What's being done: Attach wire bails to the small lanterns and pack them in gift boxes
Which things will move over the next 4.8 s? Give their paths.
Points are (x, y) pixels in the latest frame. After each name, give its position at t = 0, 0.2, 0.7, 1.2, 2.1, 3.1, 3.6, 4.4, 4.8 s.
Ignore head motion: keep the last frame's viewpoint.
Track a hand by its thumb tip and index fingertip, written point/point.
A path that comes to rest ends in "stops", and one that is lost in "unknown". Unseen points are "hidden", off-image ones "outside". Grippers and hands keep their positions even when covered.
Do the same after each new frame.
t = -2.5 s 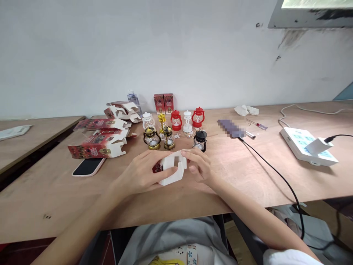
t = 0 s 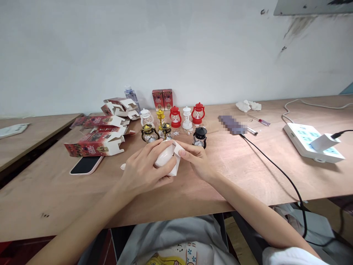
red gift box: (165, 160) (166, 160) (165, 160) (164, 161) (160, 164) (166, 159) (162, 140) (166, 156) (168, 155)
left hand: (170, 165)/(174, 159) (172, 166)/(172, 161) (172, 168)/(169, 166) (172, 170)/(171, 165) (176, 178)/(179, 169) (179, 174)/(179, 173) unknown
right hand: (178, 153)/(170, 142) (177, 153)/(170, 143) (174, 154)/(170, 143) (172, 159)/(167, 145) (172, 174)/(171, 159) (179, 156)/(178, 153) (178, 162)/(178, 150) (195, 136)/(198, 122) (195, 136)/(198, 121)

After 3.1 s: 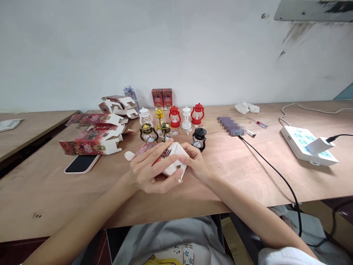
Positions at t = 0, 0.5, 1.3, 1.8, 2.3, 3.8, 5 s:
red gift box: (164, 159) (161, 140) (166, 156) (168, 155) (169, 162) (174, 149) (174, 152)
black mini lantern: (199, 139) (199, 139) (199, 139) (194, 136) (155, 138) hidden hidden
right hand: (178, 157)/(177, 153) (177, 163)/(177, 150) (194, 137)/(197, 123) (194, 137)/(197, 121) (171, 138)/(186, 107) (181, 129)/(172, 115) (172, 139)/(162, 141)

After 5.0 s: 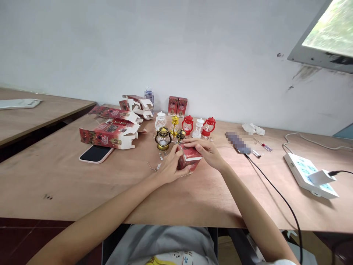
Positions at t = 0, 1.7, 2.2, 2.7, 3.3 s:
red gift box: (189, 158) (197, 102) (187, 107) (191, 107) (191, 107)
bronze mini lantern: (180, 136) (180, 136) (180, 136) (180, 136) (190, 137)
right hand: (196, 146)/(184, 147) (199, 105)/(203, 95) (189, 108)/(190, 100) (186, 144)/(187, 130) (186, 145)/(192, 134)

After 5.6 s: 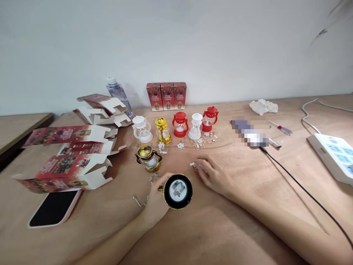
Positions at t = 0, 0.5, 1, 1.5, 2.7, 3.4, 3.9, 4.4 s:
bronze mini lantern: (177, 191) (167, 180) (172, 183) (178, 184) (168, 173) (172, 178) (169, 183) (168, 183)
left hand: (182, 186)/(178, 182) (175, 179)/(170, 174) (176, 180)/(174, 175) (173, 184)/(174, 179) (176, 179)/(169, 172) (173, 181)/(170, 175) (164, 180)/(164, 176) (164, 179)/(164, 175)
right hand: (199, 167)/(193, 165) (197, 167)/(196, 167) (196, 167)/(199, 170) (206, 169)/(201, 165) (178, 164)/(176, 167) (178, 173)/(177, 172) (180, 179)/(174, 186) (193, 158)/(189, 160)

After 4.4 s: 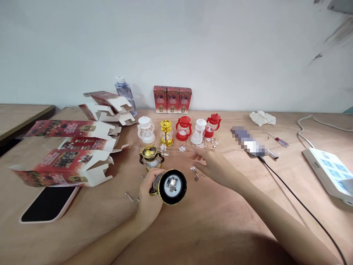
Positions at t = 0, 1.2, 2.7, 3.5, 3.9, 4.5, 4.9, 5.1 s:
bronze mini lantern: (170, 185) (193, 181) (172, 177) (173, 178) stops
left hand: (167, 180)/(167, 177) (163, 176)/(173, 174) (171, 187)/(167, 171) stops
right hand: (197, 162)/(193, 163) (186, 153)/(187, 171) (194, 162)/(197, 164) (199, 171)/(199, 179) (198, 169)/(195, 175) (195, 169)/(194, 171) (193, 166)/(195, 169) (194, 165)/(195, 168)

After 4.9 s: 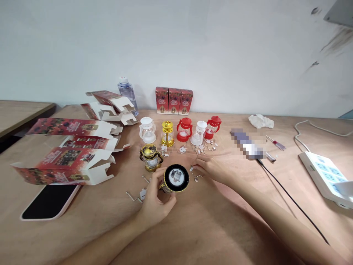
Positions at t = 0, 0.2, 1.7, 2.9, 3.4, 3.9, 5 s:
bronze mini lantern: (175, 179) (175, 179) (176, 180) (176, 180) (177, 181) (178, 182) (179, 185)
left hand: (172, 189)/(171, 172) (172, 189)/(171, 172) (172, 191)/(173, 173) (172, 190)/(174, 174) (172, 191)/(174, 174) (172, 192)/(175, 174) (174, 193)/(177, 177)
right hand: (193, 166)/(194, 169) (194, 166)/(195, 169) (192, 166)/(189, 169) (189, 169)/(191, 173) (193, 172)/(191, 176) stops

